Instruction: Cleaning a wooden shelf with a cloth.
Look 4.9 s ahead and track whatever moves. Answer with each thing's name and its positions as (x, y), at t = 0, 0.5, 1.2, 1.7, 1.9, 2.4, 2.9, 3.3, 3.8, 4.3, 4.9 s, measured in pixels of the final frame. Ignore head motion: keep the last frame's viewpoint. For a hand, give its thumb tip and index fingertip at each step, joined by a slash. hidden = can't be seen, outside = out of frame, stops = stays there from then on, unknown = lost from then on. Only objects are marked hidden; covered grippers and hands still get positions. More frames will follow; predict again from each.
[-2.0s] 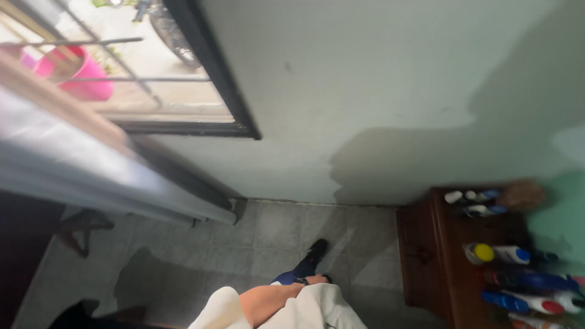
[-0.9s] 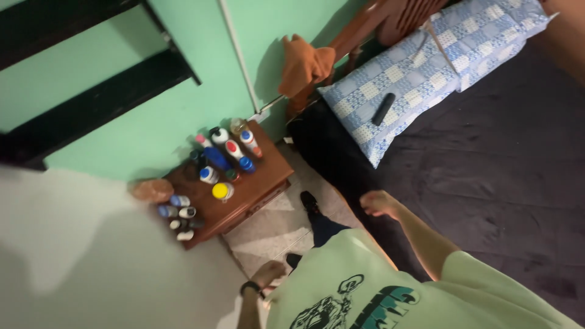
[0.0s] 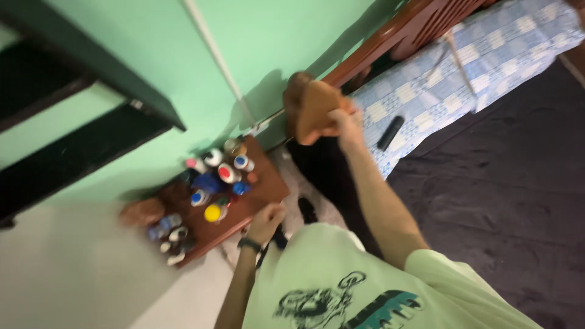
orange cloth: (320, 110) (343, 132) (265, 146) (250, 155) (249, 157) (259, 159) (272, 161) (302, 189) (396, 316) outside outside
black wooden three-tier shelf: (64, 105) (64, 105) (102, 86) (83, 99) (80, 97) (97, 91) (150, 98) (194, 112) (445, 240) outside outside
left hand: (284, 213)/(284, 208) (141, 210)/(126, 201) (71, 203)/(42, 196) (57, 205)/(47, 210) (52, 207)/(43, 213) (59, 206)/(49, 207) (70, 211)/(65, 215) (94, 207)/(72, 188) (334, 229)/(361, 161) outside unknown
right hand: (333, 112)/(334, 104) (332, 114)/(336, 117) (206, 117)/(218, 96) (208, 115)/(218, 109) (208, 117)/(220, 112) (218, 122)/(230, 112) (239, 125)/(251, 127) (295, 152)/(297, 149) (448, 313)/(448, 307) outside outside

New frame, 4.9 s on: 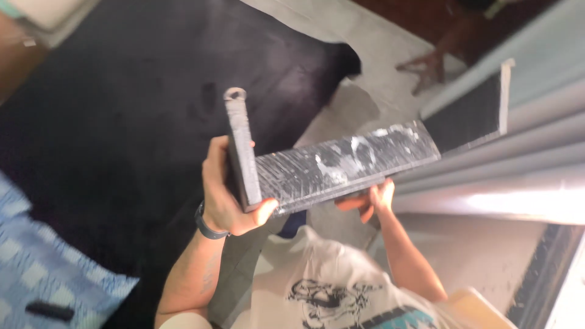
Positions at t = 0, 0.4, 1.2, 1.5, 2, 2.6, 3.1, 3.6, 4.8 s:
orange cloth: (358, 204) (391, 170) (374, 163) (372, 168) (363, 114) (356, 95) (314, 21) (305, 63) (279, 76)
black wooden three-tier shelf: (347, 166) (342, 64) (315, 22) (305, 34) (282, 22) (265, 7) (262, 9) (266, 37) (287, 79)
left hand: (273, 203)/(246, 144) (297, 104)/(263, 69) (296, 54)/(263, 34) (283, 65)/(249, 46) (272, 58)/(238, 45) (266, 51)/(231, 44) (276, 54)/(234, 56) (281, 98)/(237, 83) (279, 124)/(236, 109)
right hand: (374, 185)/(374, 186) (391, 145)/(402, 141) (382, 167)/(383, 162) (381, 169)/(381, 169) (382, 113)/(381, 113) (363, 80)/(361, 85) (326, 18)/(320, 22) (273, 102)/(256, 101) (276, 88)/(257, 76)

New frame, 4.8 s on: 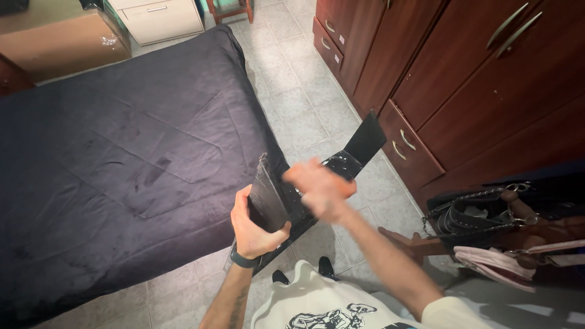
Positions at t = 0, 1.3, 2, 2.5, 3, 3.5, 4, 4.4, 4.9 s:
orange cloth: (320, 179) (339, 194) (319, 186) (316, 178) (313, 184) (319, 186) (335, 163) (349, 147) (351, 145)
black wooden three-tier shelf: (315, 190) (324, 182) (318, 191) (323, 181) (321, 180) (315, 187) (316, 191) (313, 184) (316, 182)
left hand: (286, 220)/(260, 187) (298, 211)/(272, 182) (300, 212)/(271, 183) (301, 214)/(274, 187) (300, 215)/(270, 188) (299, 220)/(268, 190) (291, 216)/(261, 187) (282, 201)/(230, 161) (283, 219)/(254, 196)
right hand: (311, 186)/(304, 168) (301, 218)/(288, 203) (329, 178)/(330, 176) (305, 197)/(293, 192) (301, 202)/(298, 198) (306, 178)/(294, 164) (321, 205)/(312, 169) (333, 167)/(318, 145) (333, 165)/(321, 144)

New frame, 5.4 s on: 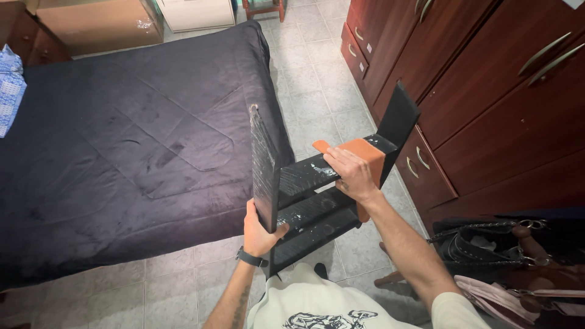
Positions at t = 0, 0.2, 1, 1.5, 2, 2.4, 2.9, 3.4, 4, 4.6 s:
orange cloth: (358, 159) (356, 157) (343, 150) (331, 152) (306, 192) (304, 200) (304, 201) (305, 202) (299, 195) (293, 202)
black wooden three-tier shelf: (322, 192) (322, 191) (320, 181) (318, 182) (322, 175) (324, 179) (324, 180) (326, 181) (328, 170) (324, 173)
left hand: (286, 224)/(263, 198) (285, 229)/(265, 206) (236, 204)/(258, 192) (265, 210)/(275, 215) (285, 214)/(283, 215) (286, 215)/(284, 212) (286, 214)/(282, 214) (285, 215)/(280, 217) (265, 211)/(273, 211) (250, 213)/(262, 218)
right hand: (341, 176)/(326, 155) (340, 178)/(325, 155) (329, 175)/(314, 162) (326, 180)/(312, 167) (308, 232)/(284, 217) (302, 242)/(277, 225) (301, 241)/(280, 224) (301, 241)/(282, 226) (287, 232)/(270, 210) (278, 232)/(274, 216)

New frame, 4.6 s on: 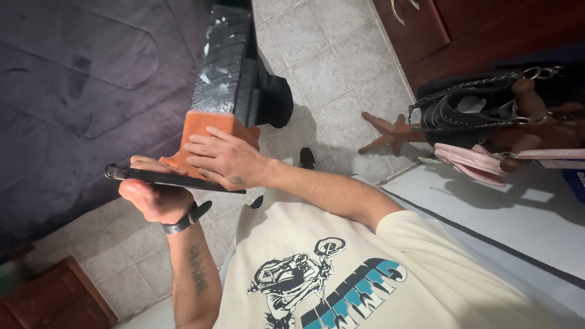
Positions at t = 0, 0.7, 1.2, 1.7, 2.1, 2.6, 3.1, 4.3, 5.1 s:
orange cloth: (208, 137) (213, 144) (212, 148) (214, 154) (213, 159) (212, 162) (214, 160) stops
black wooden three-tier shelf: (224, 91) (223, 94) (225, 111) (228, 114) stops
left hand: (130, 186)/(164, 177) (134, 196)/(164, 186) (160, 188)/(190, 185) (161, 187)/(188, 189) (160, 201)/(193, 197) (156, 208)/(196, 201) stops
right hand: (202, 178)/(189, 162) (204, 183)/(192, 170) (203, 186)/(186, 170) (212, 189)/(186, 170) (214, 196)/(192, 174) (217, 198)/(195, 176) stops

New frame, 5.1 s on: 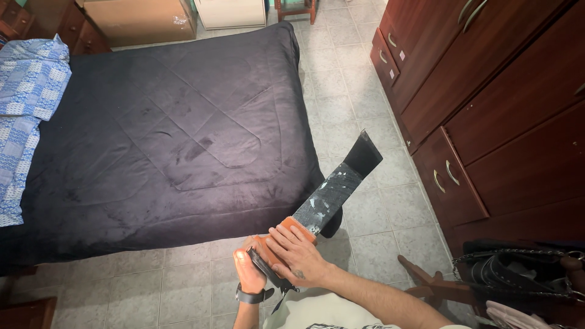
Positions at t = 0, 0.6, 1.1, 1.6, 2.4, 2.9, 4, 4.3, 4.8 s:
orange cloth: (288, 234) (287, 235) (287, 234) (293, 219) (328, 177) stops
black wooden three-tier shelf: (317, 207) (316, 208) (316, 209) (314, 208) (308, 218) stops
left hand: (240, 252)/(261, 264) (240, 252)/(261, 263) (241, 252)/(261, 263) (237, 254)/(262, 264) (234, 255)/(259, 264) stops
right hand: (275, 267)/(269, 240) (276, 267)/(268, 240) (275, 266)/(269, 238) (290, 240)/(287, 213) (326, 188)/(330, 167) (324, 190)/(331, 168) unknown

